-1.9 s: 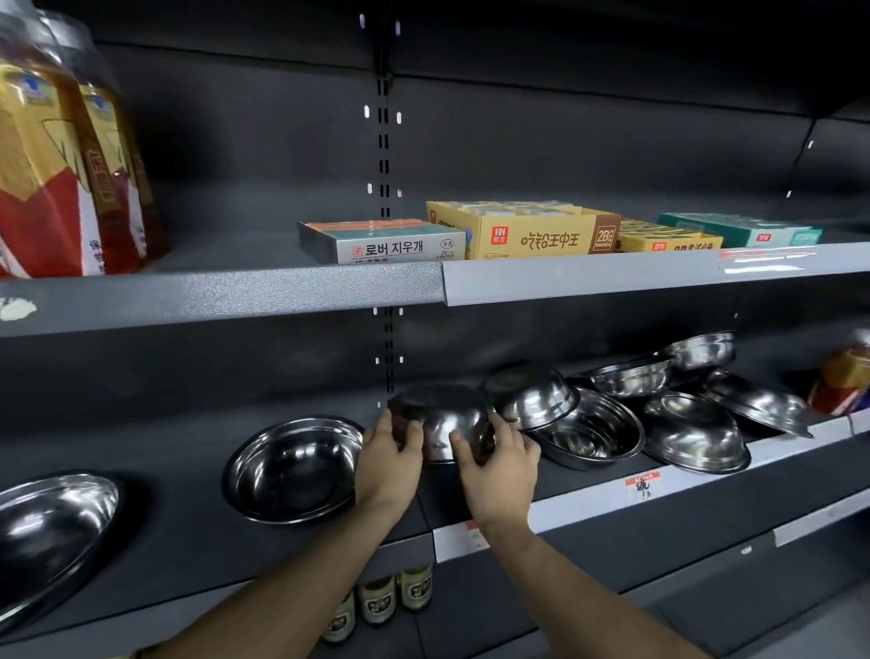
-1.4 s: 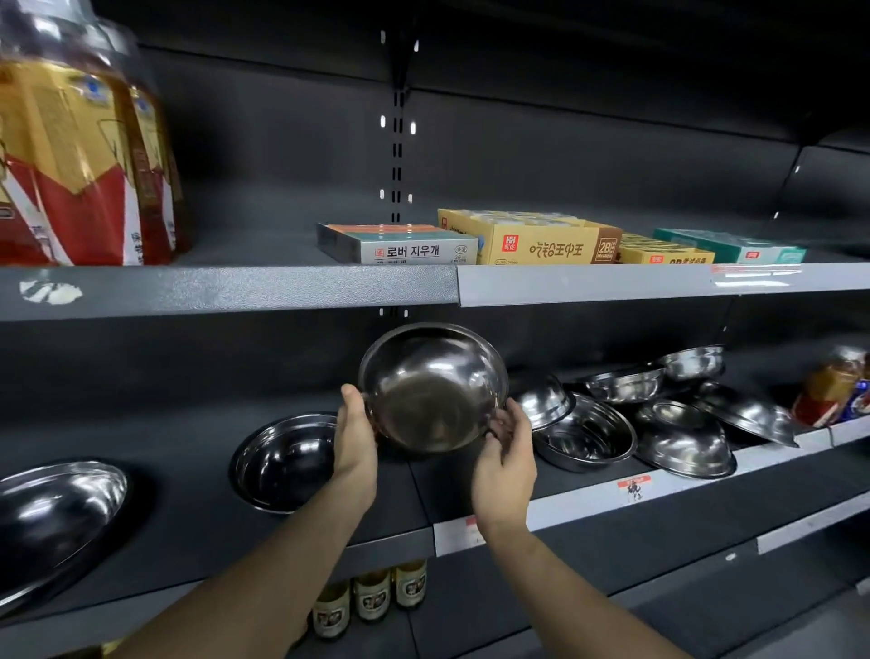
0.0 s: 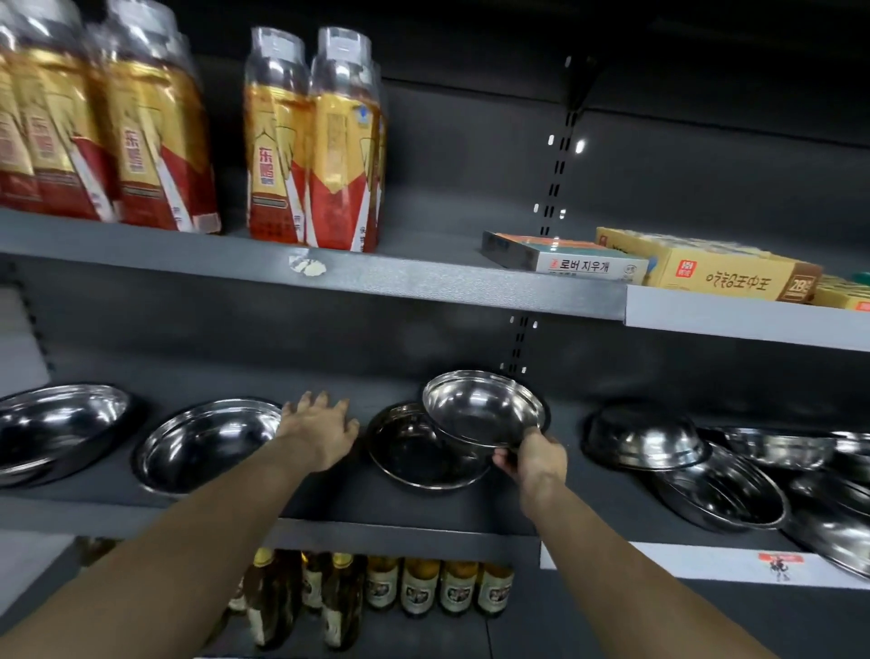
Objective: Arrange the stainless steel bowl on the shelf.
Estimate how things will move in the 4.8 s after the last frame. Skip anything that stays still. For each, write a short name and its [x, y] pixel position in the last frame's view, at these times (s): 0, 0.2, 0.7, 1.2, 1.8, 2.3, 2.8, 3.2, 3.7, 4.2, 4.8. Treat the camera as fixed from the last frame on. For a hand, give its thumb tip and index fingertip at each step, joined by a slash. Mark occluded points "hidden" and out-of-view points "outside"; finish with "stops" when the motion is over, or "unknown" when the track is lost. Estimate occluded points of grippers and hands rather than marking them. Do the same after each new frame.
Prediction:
stainless steel bowl: [484, 410] [448, 425] [434, 436] [428, 444] stops
stainless steel bowl with green sticker: [644, 438] [644, 438] [644, 438] [644, 438] [644, 438] [644, 438] [653, 434] [656, 434] [676, 419] [719, 438] [635, 455]
left hand: [354, 418]/[342, 396] [338, 425]/[324, 412] [344, 425]/[333, 418] [387, 432]/[380, 420] [559, 464]/[539, 442] [625, 477]/[595, 452] [619, 433]/[596, 427] [619, 416]/[601, 431] [599, 404]/[589, 419] [600, 403]/[592, 419] [480, 439]/[459, 424]
right hand: [527, 437]/[517, 433] [491, 441]/[485, 439] [473, 448]/[480, 448] [484, 474]/[487, 474] [643, 499]/[646, 496] [702, 480]/[702, 476] [710, 453]/[705, 456] [686, 423]/[691, 435] [679, 436]/[686, 413] [712, 434]/[705, 452] [615, 456]/[610, 474]

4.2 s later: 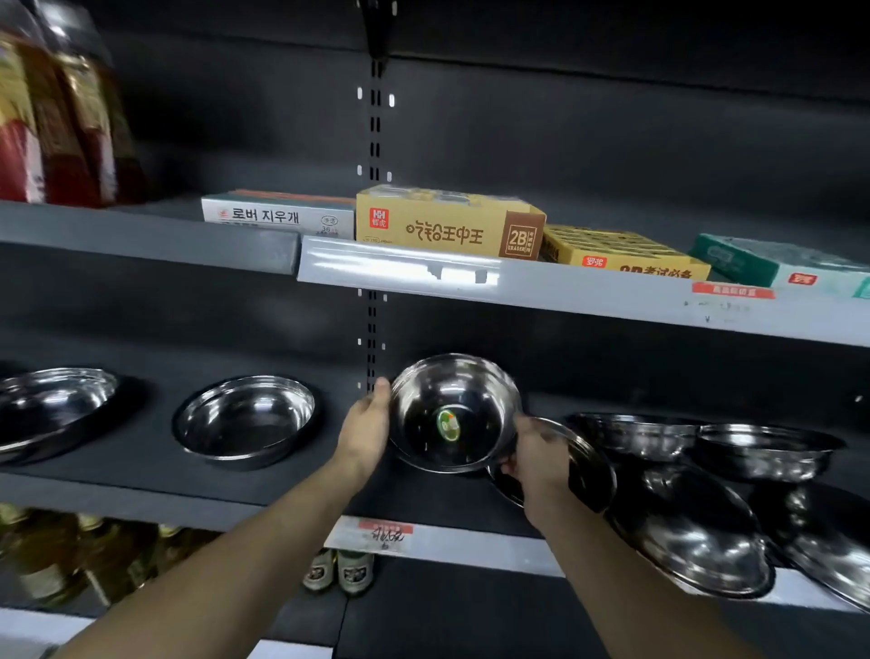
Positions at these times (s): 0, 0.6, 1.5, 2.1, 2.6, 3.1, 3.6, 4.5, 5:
stainless steel bowl with green sticker: [454, 413] [348, 426] [357, 437] [357, 437] [357, 437] [357, 437] hidden hidden hidden
stainless steel bowl: [564, 467] [564, 467] [564, 467] [534, 461] [481, 396] [388, 418] [391, 433] stops
left hand: [385, 375]/[402, 395] [258, 409]/[254, 395] [440, 429]/[432, 408] [464, 431]/[451, 415] [396, 399]/[387, 390] [318, 406]/[309, 396] [345, 416]/[334, 406] [523, 434]/[508, 419] [523, 434]/[511, 414]
right hand: [517, 414]/[505, 433] [426, 435]/[417, 453] [505, 488]/[490, 518] [572, 500]/[551, 505] [517, 435]/[507, 437] [434, 441]/[423, 444] [439, 447]/[437, 457] [638, 420]/[627, 450] [638, 423]/[632, 439]

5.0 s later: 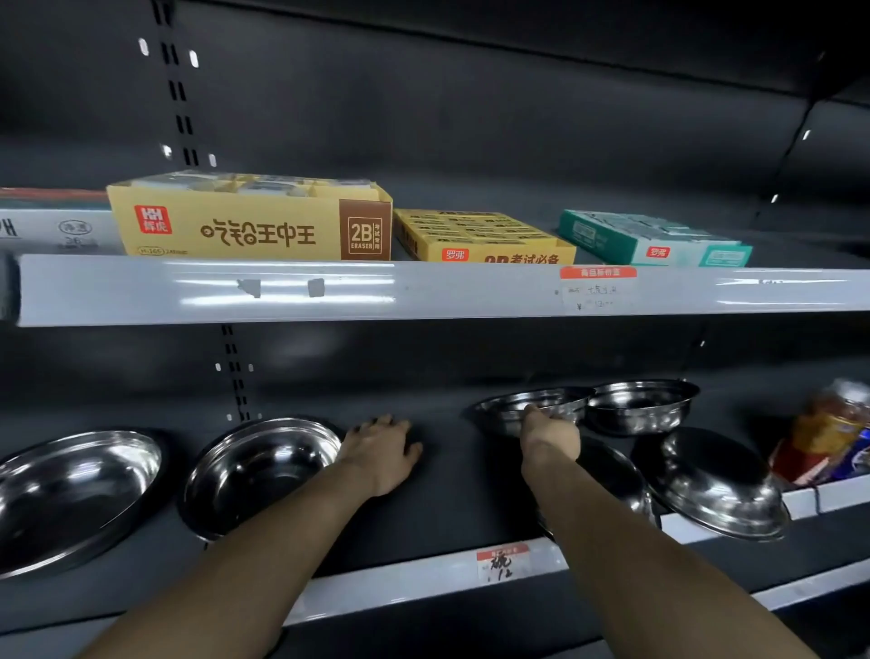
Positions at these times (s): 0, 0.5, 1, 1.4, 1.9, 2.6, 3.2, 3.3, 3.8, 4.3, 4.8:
stainless steel bowl: [531, 410] [483, 407] [339, 423] [278, 463] [267, 478] stops
stainless steel bowl with green sticker: [614, 482] [614, 482] [614, 482] [614, 482] [614, 482] [614, 482] [576, 487] [573, 488] [567, 493] [532, 426] [510, 443]
left hand: [419, 443]/[406, 421] [375, 435]/[358, 424] [220, 449]/[203, 434] [165, 477]/[148, 458] [171, 487]/[159, 472] [308, 473]/[307, 456] [473, 483]/[463, 451] [504, 480]/[489, 452] [563, 475]/[533, 477] [513, 412]/[487, 406] [469, 422]/[453, 417]
right hand: [532, 407]/[529, 423] [523, 425]/[505, 442] [406, 431]/[390, 456] [349, 447]/[344, 473] [350, 465]/[347, 480] [455, 483]/[455, 484] [616, 486]/[632, 484] [630, 481]/[647, 482] [615, 458]/[641, 480] [575, 418]/[596, 412] [575, 415]/[567, 429]

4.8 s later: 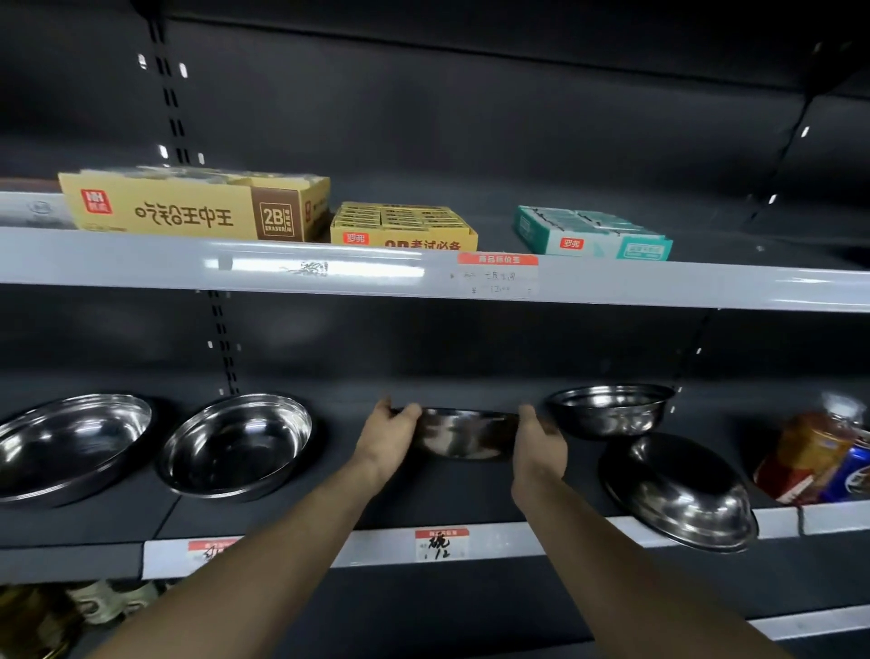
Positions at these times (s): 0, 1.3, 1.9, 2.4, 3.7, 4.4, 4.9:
stainless steel bowl with green sticker: [466, 432] [423, 430] [420, 432] [420, 432] [420, 432] hidden hidden
stainless steel bowl: [610, 409] [610, 409] [607, 409] [608, 407] [447, 401] [426, 431] [421, 431]
left hand: [417, 406]/[408, 401] [324, 438]/[309, 413] [455, 427]/[442, 404] [495, 417]/[482, 393] [359, 416]/[342, 396] [339, 437]/[327, 418] [444, 445]/[437, 423]
right hand: [525, 407]/[521, 422] [465, 451]/[479, 441] [598, 408]/[608, 421] [619, 385]/[662, 404] [489, 421]/[487, 414] [458, 443]/[465, 444] [550, 440]/[568, 441]

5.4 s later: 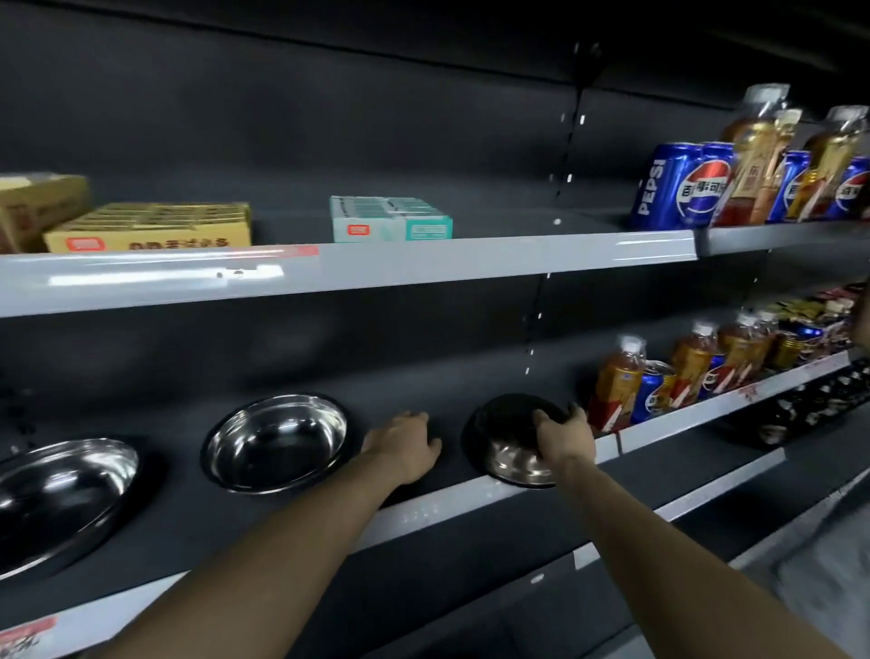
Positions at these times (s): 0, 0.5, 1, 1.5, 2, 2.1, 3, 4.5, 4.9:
stainless steel bowl: [522, 439] [512, 444] [484, 380] [479, 413] [473, 404] [452, 398] [288, 438] [271, 477] [273, 476]
left hand: [440, 436]/[425, 413] [506, 434]/[481, 428] [458, 378]/[446, 384] [442, 404]/[441, 399] [373, 414]/[354, 394] [351, 416]/[334, 398] [162, 499]/[156, 476] [161, 615]/[173, 568] [120, 656]/[123, 602]
right hand: [538, 411]/[566, 407] [540, 415]/[552, 438] [514, 398]/[545, 369] [547, 395]/[534, 407] [518, 426]/[529, 412] [493, 419]/[505, 405] [320, 436]/[337, 433] [323, 503]/[331, 483] [320, 537]/[325, 533]

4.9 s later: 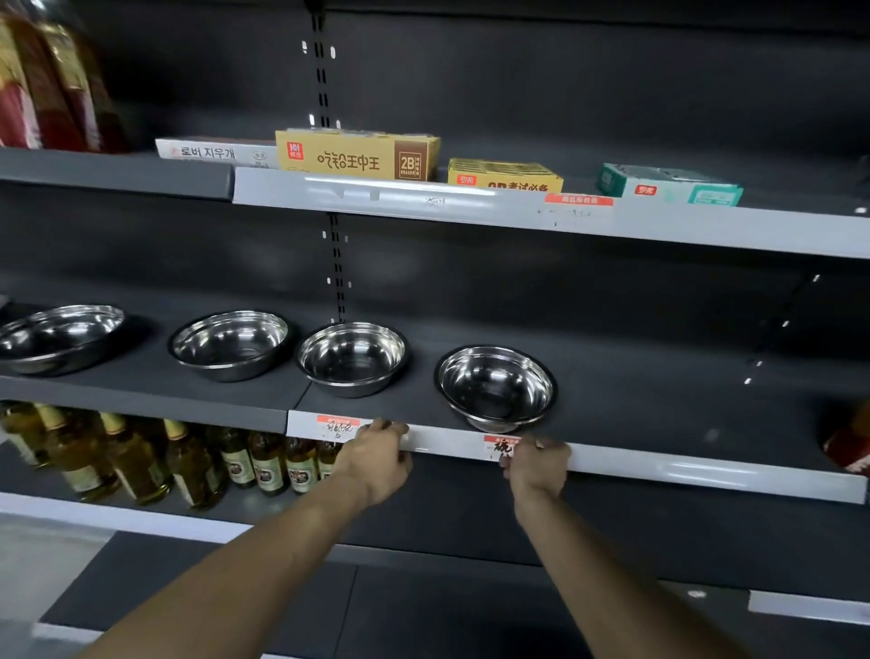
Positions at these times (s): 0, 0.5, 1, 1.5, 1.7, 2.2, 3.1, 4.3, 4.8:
stainless steel bowl: [231, 342] [231, 342] [231, 342] [231, 342] [231, 342] [231, 342] [231, 342] [208, 354] [196, 352]
stainless steel bowl: hidden hidden hidden hidden hidden hidden hidden [190, 387] [166, 386]
left hand: [407, 451]/[405, 424] [325, 411]/[321, 381] [280, 376]/[279, 345] [283, 376]/[280, 346] [285, 383]/[282, 351] [288, 383]/[284, 355] [150, 393]/[145, 366] [116, 362]/[128, 342] [74, 371]/[84, 351]
right hand: [528, 439]/[529, 440] [392, 404]/[392, 405] [358, 377]/[390, 371] [366, 389]/[381, 379] [371, 394]/[380, 383] [373, 388]/[393, 385] [225, 375]/[248, 369] [216, 375]/[237, 364] [190, 351]/[208, 352]

